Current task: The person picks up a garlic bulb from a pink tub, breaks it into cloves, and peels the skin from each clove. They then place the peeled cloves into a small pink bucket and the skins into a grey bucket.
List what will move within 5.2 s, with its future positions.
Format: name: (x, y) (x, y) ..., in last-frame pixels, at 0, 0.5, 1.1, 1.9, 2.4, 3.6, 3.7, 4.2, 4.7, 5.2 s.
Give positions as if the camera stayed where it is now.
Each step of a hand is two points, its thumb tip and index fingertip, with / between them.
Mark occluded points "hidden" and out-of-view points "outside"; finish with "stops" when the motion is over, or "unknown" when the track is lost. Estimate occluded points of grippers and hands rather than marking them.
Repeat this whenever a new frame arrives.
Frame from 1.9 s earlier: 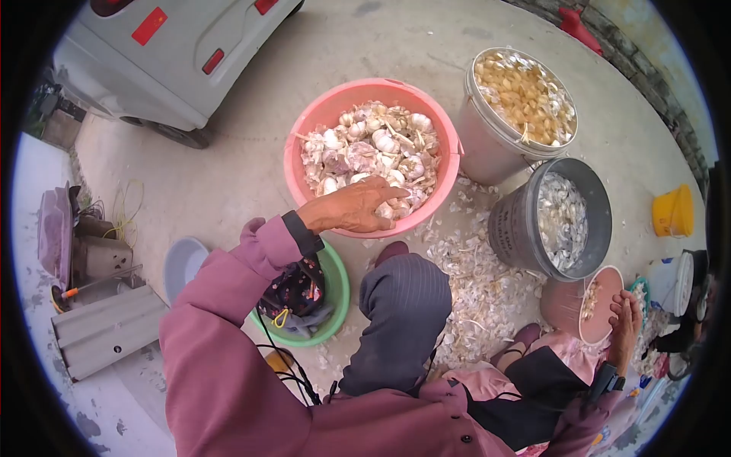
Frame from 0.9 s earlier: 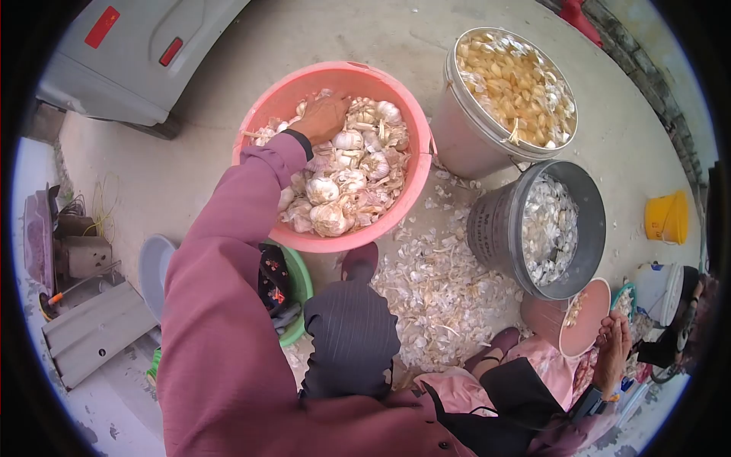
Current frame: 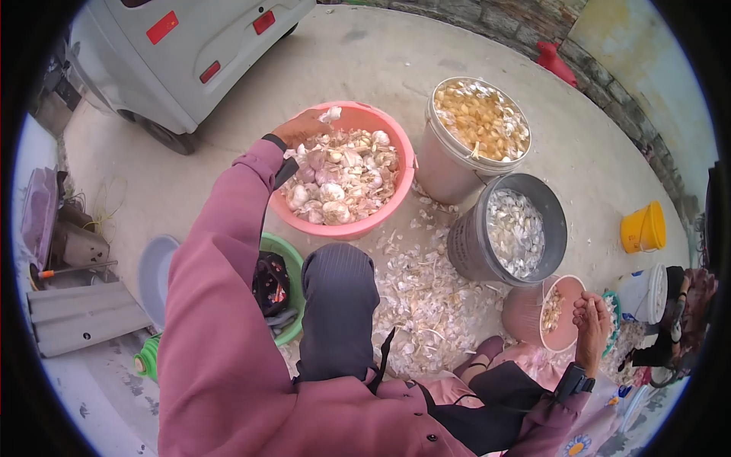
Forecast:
white garlic bulb: (330, 114) (454, 286) (447, 338) (441, 342) (441, 351) (440, 355) (440, 356) (440, 344) (441, 348) (443, 354)
left hand: (333, 134)/(338, 121) (474, 266)/(475, 285) (443, 337)/(451, 323) (442, 351)/(446, 328) (447, 361)/(446, 343) (450, 367)/(454, 355) (446, 368)/(453, 354) (444, 355)/(453, 345) (444, 357)/(446, 347) (448, 362)/(447, 354)
right hand: (592, 299)/(585, 296) (502, 340)/(499, 327) (453, 346)/(452, 342) (444, 352)/(449, 350) (451, 353)/(448, 351) (453, 351)/(451, 348) (453, 351)/(450, 350) (451, 350)/(461, 340) (454, 350)/(453, 349) (458, 351)/(453, 352)

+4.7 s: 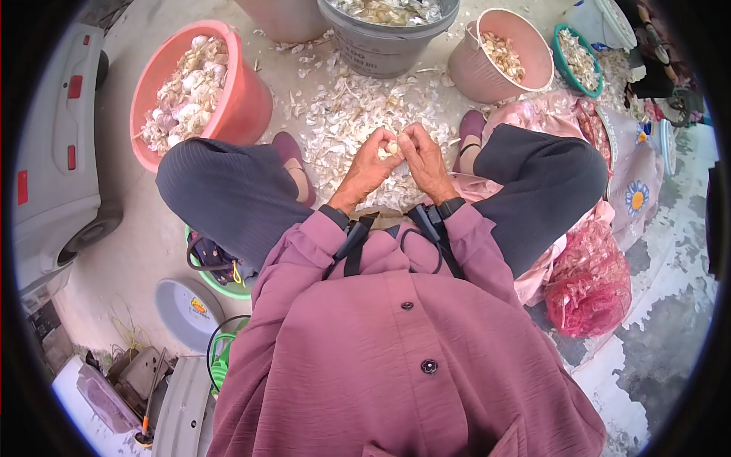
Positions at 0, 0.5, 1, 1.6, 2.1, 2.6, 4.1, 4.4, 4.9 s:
white garlic bulb: (389, 149) (397, 152) (366, 143) (371, 143) (373, 147) (373, 142) (380, 143) stops
left hand: (402, 155)/(396, 144) (408, 157)/(399, 149) (379, 145)/(375, 143) (390, 136)/(392, 140) (386, 139)/(389, 142) (387, 136)/(387, 147) (401, 135)/(401, 138) (400, 143)/(397, 147) (391, 151)/(390, 150)
right hand: (403, 138)/(405, 140) (410, 137)/(408, 144) (429, 120)/(414, 131) (442, 131)/(428, 141) (441, 138)/(428, 154) (572, 94)/(503, 120) (420, 118)/(414, 117) (405, 140)/(402, 137) (399, 145)/(397, 139)

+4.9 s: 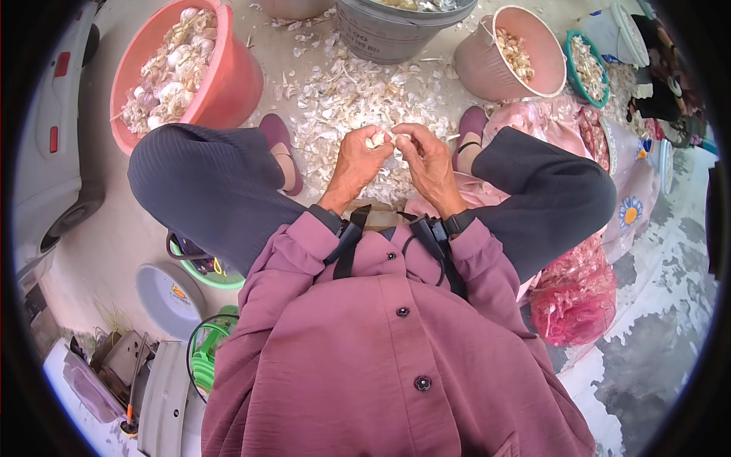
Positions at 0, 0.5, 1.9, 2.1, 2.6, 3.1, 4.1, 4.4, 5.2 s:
white garlic bulb: (378, 139) (372, 140) (400, 148) (392, 139) (384, 146) (368, 143) (370, 145) stops
left hand: (390, 147)/(389, 145) (384, 142)/(381, 143) (393, 131)/(403, 137) (387, 128)/(400, 137) (398, 145)/(394, 143) (379, 142)/(380, 142) (384, 143)/(381, 143) (392, 138)/(392, 143) (393, 142)/(391, 152)
right hand: (401, 143)/(399, 135) (411, 130)/(396, 132) (394, 157)/(393, 146) (398, 138)/(397, 137) (408, 134)/(405, 140) (440, 115)/(427, 134) outside (476, 90)/(458, 89) (413, 129)/(405, 133)

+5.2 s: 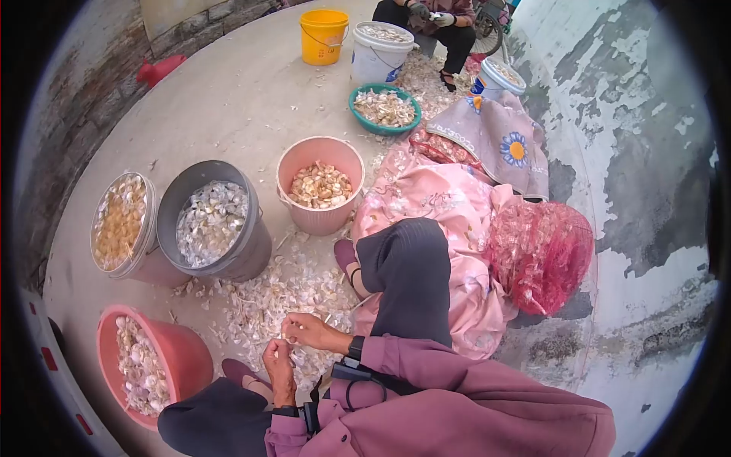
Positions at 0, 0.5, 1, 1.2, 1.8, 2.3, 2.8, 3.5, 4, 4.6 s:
left hand: (284, 340)/(289, 346) (290, 347)/(283, 338) (294, 345)/(285, 335) (288, 340)/(281, 335) (288, 345)/(283, 339) (291, 345)/(279, 333) (290, 344)/(276, 339) (275, 340)/(275, 334) (280, 341)/(272, 335) (299, 344)/(283, 337)
right hand: (284, 326)/(285, 329) (290, 334)/(292, 336) (291, 338)/(296, 336) (295, 326)/(299, 323) (290, 339)/(295, 339) (291, 341)/(290, 340) (289, 339)/(288, 341) (279, 300)/(272, 312) (294, 315)/(294, 321) (289, 345)/(293, 338)

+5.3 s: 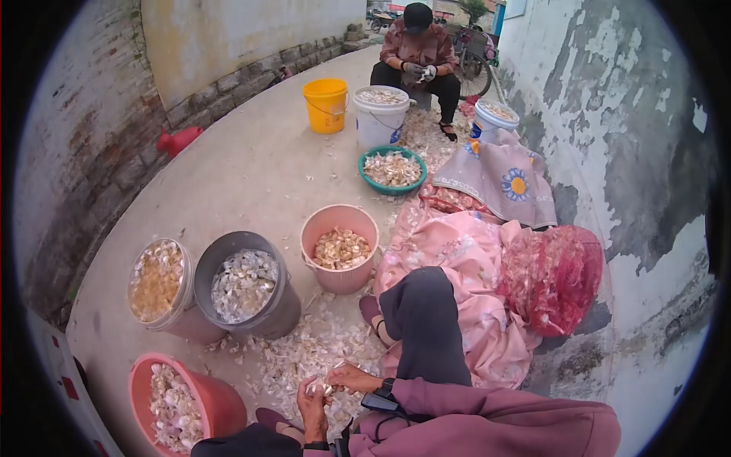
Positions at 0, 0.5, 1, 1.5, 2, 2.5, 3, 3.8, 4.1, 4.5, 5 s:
white garlic bulb: (314, 387) (321, 386) (322, 385) (317, 390) (310, 385) (304, 383) (307, 385) (287, 385) (308, 382) (321, 381) (327, 383)
left hand: (321, 386)/(315, 379) (321, 388)/(317, 376) (320, 388)/(320, 377) (332, 388)/(321, 384) (319, 384)/(310, 379) (311, 384)/(306, 378) (311, 383)/(307, 376) (299, 383)/(286, 376) (321, 384)/(306, 373) (325, 379)/(317, 379) (332, 379)/(324, 384)
right hand: (327, 382)/(330, 386) (325, 380)/(329, 387) (332, 371)/(334, 373) (324, 383)/(327, 382) (330, 363)/(328, 368) (318, 347)/(307, 351) (285, 318)/(279, 319) (285, 378)/(290, 379) (312, 374)/(312, 372) (336, 389)/(323, 374) (335, 390)/(329, 377)

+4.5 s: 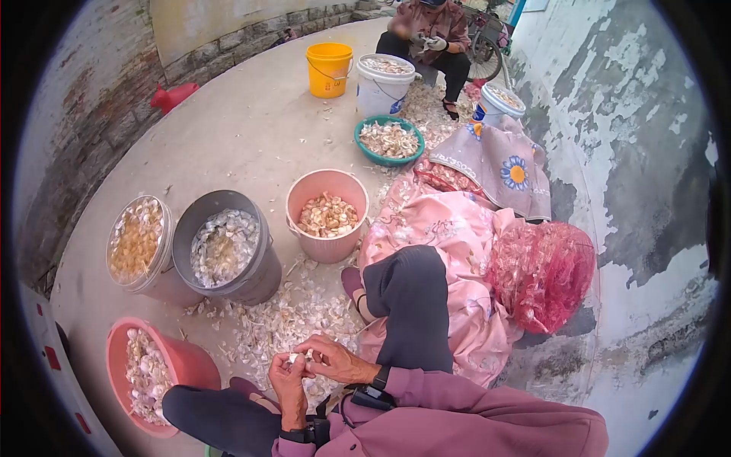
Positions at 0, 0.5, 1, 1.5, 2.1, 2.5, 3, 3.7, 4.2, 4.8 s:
white garlic bulb: (296, 358) (302, 360) (303, 361) (309, 347) (299, 358) (296, 349) (285, 359) (277, 356) (302, 345) (239, 359)
left hand: (300, 355)/(292, 354) (307, 356)/(299, 360) (291, 359)/(288, 362) (308, 362)/(305, 355) (297, 357)/(294, 354) (303, 349)/(300, 345) (295, 366)/(284, 352) (284, 363)/(275, 352) (305, 353)/(298, 338) (235, 370)/(235, 344)
right hand: (311, 367)/(298, 350) (310, 367)/(305, 353) (307, 366)/(301, 350) (313, 353)/(308, 340) (306, 354)/(303, 351) (306, 348)/(304, 346) (284, 345)/(285, 340) (287, 359)/(285, 350) (312, 351)/(311, 344) (310, 365)/(313, 358)

